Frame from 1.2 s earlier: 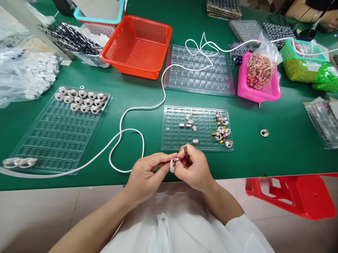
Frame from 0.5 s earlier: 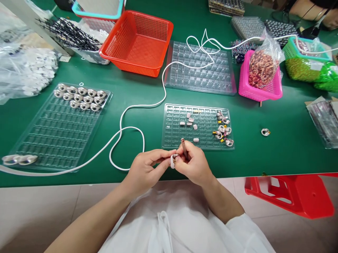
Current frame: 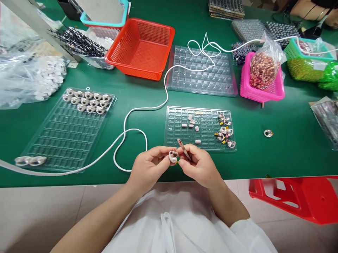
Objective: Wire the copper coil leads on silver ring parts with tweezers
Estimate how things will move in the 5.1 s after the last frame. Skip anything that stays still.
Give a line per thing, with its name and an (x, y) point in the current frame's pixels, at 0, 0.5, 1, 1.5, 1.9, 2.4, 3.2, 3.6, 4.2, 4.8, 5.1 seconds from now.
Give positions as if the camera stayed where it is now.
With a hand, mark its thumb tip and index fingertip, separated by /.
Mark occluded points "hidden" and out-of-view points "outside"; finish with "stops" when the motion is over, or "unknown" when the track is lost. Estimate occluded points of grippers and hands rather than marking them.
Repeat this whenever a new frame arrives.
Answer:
silver ring part with wire leads: (173, 157) (170, 155) (171, 156) (172, 156) (175, 157) (178, 163) (174, 168) (173, 167) (176, 160) (176, 162) (176, 163)
metal tweezers: (185, 151) (192, 154) (188, 153) (190, 154) (191, 154) (192, 154) (194, 165) (190, 170) (186, 161) (187, 155) (185, 156)
left hand: (175, 155)/(177, 152) (171, 152)/(174, 152) (172, 153)/(176, 153) (172, 155)/(177, 148) (172, 160)/(182, 151) (172, 163)/(182, 156) (176, 164)/(182, 163) (177, 165)/(180, 166) (178, 161)/(182, 162) (178, 163)/(180, 165) (178, 164)/(179, 168)
right hand: (179, 161)/(177, 156) (180, 160)/(181, 165) (174, 161)/(175, 161) (175, 158)/(176, 161) (177, 159)/(178, 162) (178, 163)/(183, 164) (180, 168)/(178, 166) (183, 168)/(174, 168) (181, 163)/(178, 163) (178, 164)/(178, 166) (179, 164)/(180, 168)

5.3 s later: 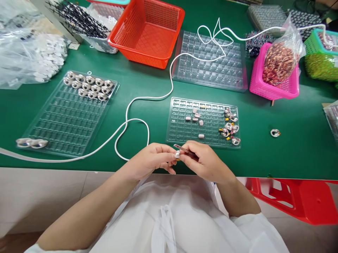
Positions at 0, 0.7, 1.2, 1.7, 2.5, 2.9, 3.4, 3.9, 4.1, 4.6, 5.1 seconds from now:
metal tweezers: (186, 151) (190, 154) (188, 153) (185, 153) (186, 150) (187, 150) (195, 150) (196, 157) (195, 157) (189, 149) (193, 151)
left hand: (180, 157)/(180, 160) (180, 152)/(183, 153) (181, 153)/(182, 153) (179, 155)/(180, 158) (179, 155)/(178, 159) (180, 152)/(180, 156) (175, 148)/(178, 141) (175, 150)/(178, 145) (174, 153)/(182, 146) (171, 156)/(183, 150) (171, 154)/(180, 148)
right hand: (181, 156)/(183, 161) (185, 154)/(182, 155) (185, 154)/(183, 158) (184, 156)/(183, 160) (182, 159)/(182, 159) (182, 157)/(183, 156) (179, 153)/(179, 155) (178, 154)/(179, 151) (181, 154)/(181, 154) (178, 157)/(182, 157) (180, 155)/(182, 158)

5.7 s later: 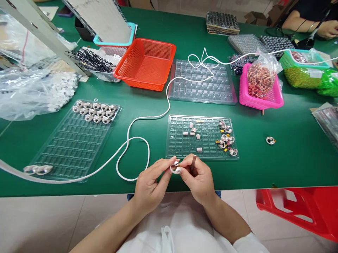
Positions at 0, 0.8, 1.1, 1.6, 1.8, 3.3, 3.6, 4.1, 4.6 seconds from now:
silver ring part with wire leads: (176, 168) (177, 171) (175, 174) (176, 177) (176, 176) (180, 172) (180, 175) (173, 175) (162, 161)
left hand: (171, 170)/(180, 159) (174, 172)/(182, 165) (174, 173)/(181, 168) (174, 175)/(184, 169) (173, 175)/(184, 168) (178, 173)/(182, 168) (178, 174)/(182, 170) (173, 171)/(176, 171) (166, 158)/(172, 158)
right hand: (178, 169)/(179, 171) (178, 171)/(183, 172) (177, 175)/(183, 173) (179, 173)/(182, 172) (179, 173)/(181, 173) (180, 170)/(182, 170) (179, 173)/(181, 174) (176, 174)/(177, 173) (194, 168)/(185, 168)

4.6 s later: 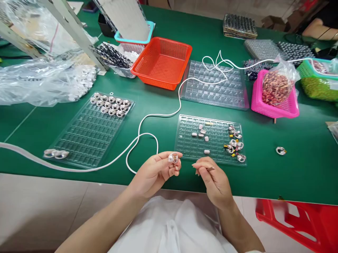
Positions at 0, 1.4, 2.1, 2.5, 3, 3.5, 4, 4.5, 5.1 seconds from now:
silver ring part with wire leads: (173, 159) (178, 167) (178, 167) (180, 166) (179, 164) (178, 161) (184, 164) stops
metal tweezers: (208, 169) (212, 184) (212, 186) (212, 188) (200, 201) (224, 196) (260, 165) (206, 149) (207, 174)
small pale oblong cap: (207, 151) (207, 151) (207, 151) (207, 151) (207, 151) (207, 151) (207, 151) (202, 155) (193, 161)
left hand: (177, 157)/(183, 157) (178, 165)/(181, 160) (178, 164)/(179, 158) (179, 163)/(180, 157) (180, 161)/(180, 157) (180, 159)/(180, 157) (186, 161)/(186, 160) stops
right hand: (203, 170)/(194, 168) (195, 182)/(198, 175) (196, 180)/(196, 175) (195, 179)/(196, 172) (192, 188)/(185, 179) (203, 193)/(199, 188) (251, 166)/(243, 160) (210, 151)/(207, 153) (194, 169)/(197, 164)

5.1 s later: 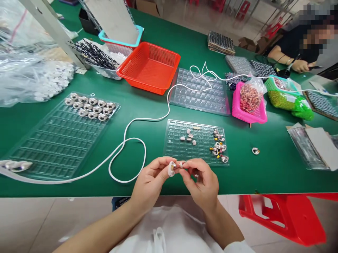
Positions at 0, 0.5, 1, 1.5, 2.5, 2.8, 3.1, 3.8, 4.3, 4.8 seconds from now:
metal tweezers: (194, 176) (189, 176) (185, 174) (180, 173) (190, 174) (191, 172) (190, 171) (191, 169) (191, 170) (190, 174)
small pale oblong cap: (182, 164) (178, 169) (176, 164) (173, 164) (173, 173) (174, 172) (173, 172) hidden hidden hidden
left hand: (174, 167)/(175, 163) (173, 165)/(172, 163) (171, 162)/(172, 160) (170, 164)/(171, 161) (172, 169)/(176, 165) (170, 172)/(176, 163) (168, 172)/(176, 162) (167, 173)/(178, 160) (167, 177)/(178, 162) (168, 176)/(178, 161)
right hand: (182, 172)/(185, 167) (177, 173)/(179, 168) (182, 168)/(180, 164) (180, 171)/(172, 163) (175, 175)/(176, 169) (174, 174)/(175, 169) (173, 174)/(174, 168) (175, 171)/(174, 166) (176, 171)/(174, 168) (177, 173)/(173, 171)

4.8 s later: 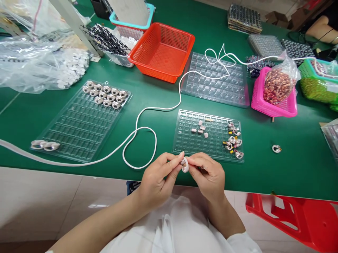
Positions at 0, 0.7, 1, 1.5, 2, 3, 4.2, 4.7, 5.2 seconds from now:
metal tweezers: (201, 167) (201, 167) (200, 169) (196, 173) (199, 169) (201, 170) (200, 166) stops
left hand: (178, 167)/(190, 153) (178, 165)/(191, 154) (177, 165)/(192, 157) (177, 167)/(193, 158) (179, 168)/(192, 156) (183, 162)/(186, 157) (187, 162)/(189, 159) stops
right hand: (188, 165)/(184, 163) (188, 165)/(187, 165) (189, 167)/(185, 168) (191, 166)/(185, 170) (189, 165)/(187, 168) (188, 166)/(186, 163) stops

